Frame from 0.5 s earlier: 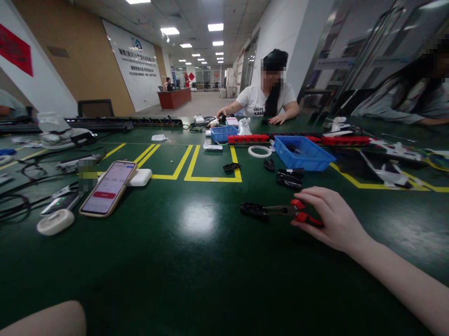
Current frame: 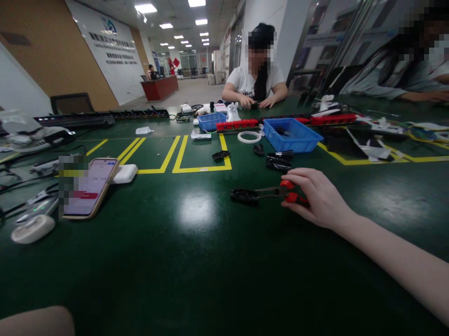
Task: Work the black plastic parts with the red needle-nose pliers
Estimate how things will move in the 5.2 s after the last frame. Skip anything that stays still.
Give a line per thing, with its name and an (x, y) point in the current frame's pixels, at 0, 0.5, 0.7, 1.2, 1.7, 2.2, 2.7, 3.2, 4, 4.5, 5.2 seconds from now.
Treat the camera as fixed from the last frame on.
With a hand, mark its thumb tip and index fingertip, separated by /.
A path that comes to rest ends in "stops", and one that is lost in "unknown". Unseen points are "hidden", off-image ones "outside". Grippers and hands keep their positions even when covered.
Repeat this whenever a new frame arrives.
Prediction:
red needle-nose pliers: (286, 191) (287, 205) (288, 205) (283, 205) (287, 213) (288, 209) (281, 203) (273, 189) (265, 192) stops
black plastic part: (244, 197) (244, 197) (244, 197) (244, 197) (247, 200) (246, 207) (246, 205) (232, 195) (237, 203) stops
right hand: (282, 200)/(281, 178) (289, 199)/(282, 189) (289, 198)/(281, 191) (288, 202)/(278, 192) (286, 212)/(278, 197) (281, 211)/(278, 198) (273, 211)/(274, 198) (264, 191)/(271, 185) (261, 198)/(265, 192) (262, 197)/(265, 192) (270, 183)/(267, 190)

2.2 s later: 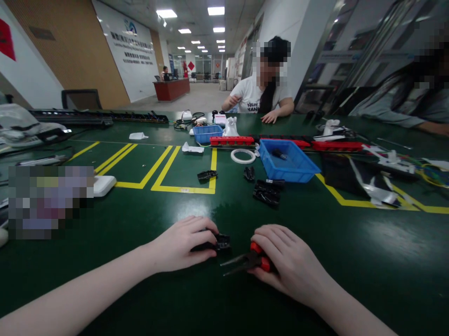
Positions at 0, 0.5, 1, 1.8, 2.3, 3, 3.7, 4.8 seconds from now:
red needle-nose pliers: (257, 259) (253, 247) (248, 226) (235, 232) (237, 234) (238, 234) (237, 236) (241, 232)
black plastic part: (216, 243) (215, 241) (204, 224) (207, 237) (206, 237) stops
left hand: (212, 249)/(215, 245) (210, 248)/(218, 245) (205, 231)/(207, 229) (208, 248)/(212, 244) (208, 249)/(214, 245) (206, 250)/(213, 244) (207, 250)/(214, 245) (207, 248)/(212, 241)
right hand: (249, 260)/(249, 241) (242, 255)/(247, 238) (238, 228)/(247, 220) (226, 243)/(238, 229) (228, 241)/(239, 229) (240, 223)/(240, 229) (240, 226)/(239, 231) (243, 221)/(244, 228)

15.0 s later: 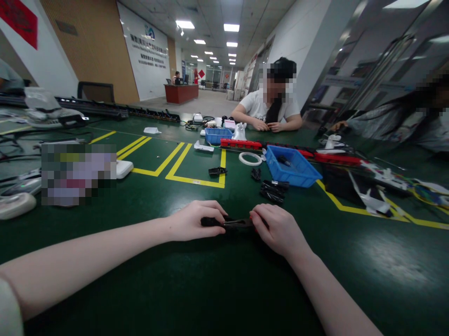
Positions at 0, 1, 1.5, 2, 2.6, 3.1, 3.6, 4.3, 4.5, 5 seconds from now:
red needle-nose pliers: (249, 222) (252, 221) (249, 222) (251, 228) (258, 225) (260, 216) stops
small metal pin: hidden hidden hidden hidden (216, 262) (216, 262) (215, 256) (214, 249) (212, 248) hidden
left hand: (223, 232)/(225, 228) (223, 231)/(226, 227) (223, 232)/(225, 228) (223, 238)/(226, 233) (222, 233)/(225, 230) (221, 226)/(222, 224) (221, 225)/(219, 221) (221, 226)/(215, 221) (221, 226)/(215, 223) (220, 231)/(219, 224)
right hand: (251, 211)/(253, 220) (254, 210)/(256, 221) (252, 211)/(252, 219) (251, 209)/(257, 223) (257, 204)/(263, 219) (237, 223)/(236, 228) (227, 270)/(210, 268) (225, 247)/(218, 248) (225, 244)/(219, 250) (225, 244)/(223, 248)

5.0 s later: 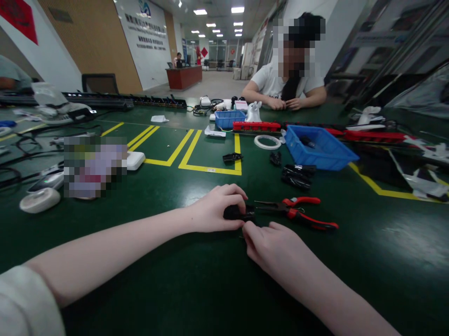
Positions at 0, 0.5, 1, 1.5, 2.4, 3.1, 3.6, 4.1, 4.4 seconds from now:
left hand: (243, 223)/(242, 215) (248, 224)/(247, 225) (246, 210)/(246, 215) (241, 225)/(252, 209) (238, 226)/(249, 212) (238, 229)/(246, 223) (240, 229)/(246, 224) stops
right hand: (249, 236)/(248, 240) (253, 224)/(250, 227) (252, 214)/(246, 212) (261, 209)/(253, 207) (256, 221)/(249, 223) (255, 222)/(249, 224) (252, 224)/(247, 228) (255, 221)/(251, 225) (251, 224)/(250, 230)

